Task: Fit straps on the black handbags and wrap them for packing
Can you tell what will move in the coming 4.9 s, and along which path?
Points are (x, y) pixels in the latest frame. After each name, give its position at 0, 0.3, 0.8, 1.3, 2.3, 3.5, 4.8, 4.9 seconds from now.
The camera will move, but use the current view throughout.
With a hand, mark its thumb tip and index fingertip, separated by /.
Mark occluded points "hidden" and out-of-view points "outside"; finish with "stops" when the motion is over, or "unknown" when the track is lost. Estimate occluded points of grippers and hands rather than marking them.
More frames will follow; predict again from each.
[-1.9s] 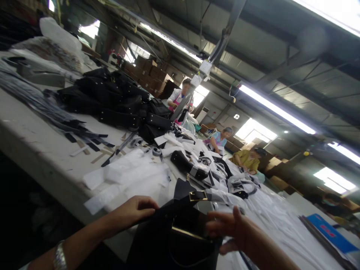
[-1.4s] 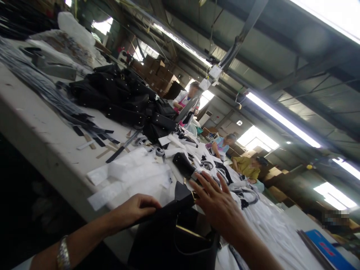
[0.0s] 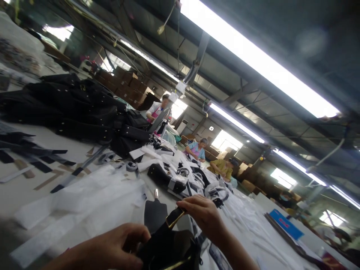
black handbag: (169, 249) (160, 235) (162, 227) (161, 227) (154, 236) (157, 237) (163, 242) (162, 243)
black strap with gold buckle: (174, 217) (174, 209) (162, 208) (162, 211) (159, 218) (162, 200) (162, 212) (164, 209)
left hand: outside/(149, 253) (140, 235)/(151, 219) (153, 216)/(157, 201) (157, 221)/(161, 206) (158, 216)/(155, 219) (161, 207)/(158, 206) (160, 206)/(159, 220) (159, 202)/(155, 218)
right hand: (185, 209)/(175, 204) (187, 208)/(177, 201) (181, 202)/(174, 196) (165, 218)/(167, 202) (157, 233)/(157, 216) (163, 214)/(159, 204) (168, 215)/(163, 206) (171, 221)/(168, 210)

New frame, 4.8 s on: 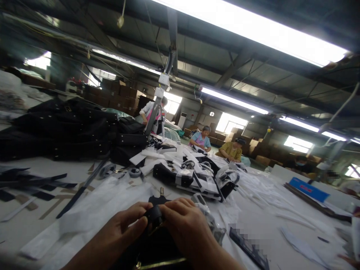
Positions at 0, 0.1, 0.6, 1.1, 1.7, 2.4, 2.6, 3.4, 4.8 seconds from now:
black handbag: (157, 251) (156, 252) (172, 255) (180, 253) (186, 252) (182, 267) (181, 266) (182, 263) (164, 258)
black strap with gold buckle: (155, 218) (156, 214) (155, 220) (152, 218) (149, 217) (142, 217) (138, 216) (141, 218) (162, 219)
left hand: (146, 213)/(153, 227) (147, 209)/(148, 226) (149, 217)/(151, 226) (150, 220)/(147, 217) (145, 229)/(141, 217) (143, 221)/(139, 212) (137, 217)/(134, 210) (128, 234)/(138, 218) (157, 230)/(151, 234)
right hand: (163, 218)/(157, 210) (167, 225)/(161, 214) (154, 230)/(142, 230) (149, 232)/(138, 239) (147, 233)/(137, 228) (142, 232)/(133, 237) (141, 228)/(131, 237) (143, 229)/(132, 235) (173, 207)/(164, 197)

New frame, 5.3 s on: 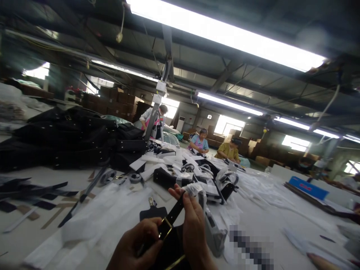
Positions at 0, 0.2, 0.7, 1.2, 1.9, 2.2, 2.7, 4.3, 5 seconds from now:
black handbag: (170, 254) (168, 251) outside outside outside outside outside outside outside
black strap with gold buckle: (165, 227) (161, 221) (158, 227) (145, 216) (156, 221) (159, 232) (156, 235) (157, 254) (164, 237)
left hand: (160, 239)/(153, 244) (159, 230)/(155, 231) (148, 220)/(160, 224) (125, 251)/(135, 242) (123, 266)/(127, 264) outside (149, 253)/(153, 231) unknown
right hand: (182, 192)/(174, 191) (187, 194)/(177, 195) (164, 212)/(165, 218) (160, 212)/(157, 213) (137, 245)/(134, 255) (139, 256)/(137, 258) (145, 268)/(145, 266) outside/(168, 256) (180, 210)/(175, 210)

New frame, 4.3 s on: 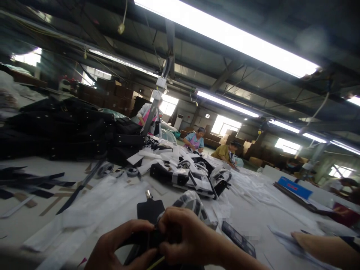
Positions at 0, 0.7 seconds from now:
black handbag: (152, 251) (160, 251)
black strap with gold buckle: (156, 235) (162, 221)
right hand: (164, 252)/(165, 236) (178, 197)/(172, 199)

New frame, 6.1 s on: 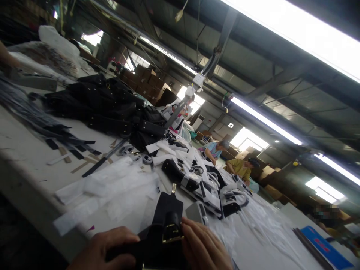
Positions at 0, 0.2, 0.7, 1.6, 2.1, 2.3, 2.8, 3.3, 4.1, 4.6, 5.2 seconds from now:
black handbag: (157, 251) (155, 255) (149, 255) (133, 262) (132, 265) outside (154, 254) (152, 257) (150, 259) (147, 260) (147, 257)
black strap with gold buckle: (172, 231) (173, 231) (172, 222) (144, 229) (148, 228) (149, 248) (151, 260) (150, 255) (143, 258) (143, 259) (148, 255)
left hand: (133, 261)/(138, 256) (122, 266)/(126, 262) (132, 246)/(139, 238) (135, 228)/(134, 222) (140, 226)/(138, 227) outside/(140, 249) outside/(144, 262) outside/(145, 260) outside/(146, 260) outside/(145, 262) (134, 266)/(137, 260)
right hand: (187, 237)/(182, 228) (188, 236)/(182, 227) (189, 233)/(183, 217) (143, 227)/(147, 229) (142, 243)/(139, 223) (151, 253)/(145, 233) outside/(156, 251) (156, 258)/(159, 251) (144, 256)/(148, 259) (145, 261)/(151, 261) outside/(146, 252)

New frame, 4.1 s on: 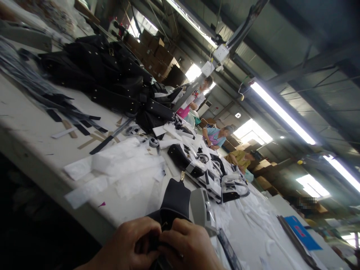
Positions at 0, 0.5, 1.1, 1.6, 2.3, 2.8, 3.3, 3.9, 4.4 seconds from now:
black handbag: (163, 244) (160, 244) (160, 241) (152, 239) (160, 250) (166, 250) (154, 255) (156, 258) (149, 253)
black strap with gold buckle: (156, 242) (156, 244) (161, 239) (168, 238) (176, 232) (193, 219) (195, 206) (193, 201) (188, 191)
left hand: (150, 254)/(157, 243) (152, 252)/(157, 244) (147, 248)/(149, 243) unknown
right hand: (160, 245)/(161, 244) (162, 252)/(164, 246) (155, 256)/(158, 237) (160, 258)/(162, 236) (184, 254)/(173, 223) (197, 242)/(186, 217) (195, 213)/(188, 201) (194, 207)/(193, 193) (155, 231)/(156, 229)

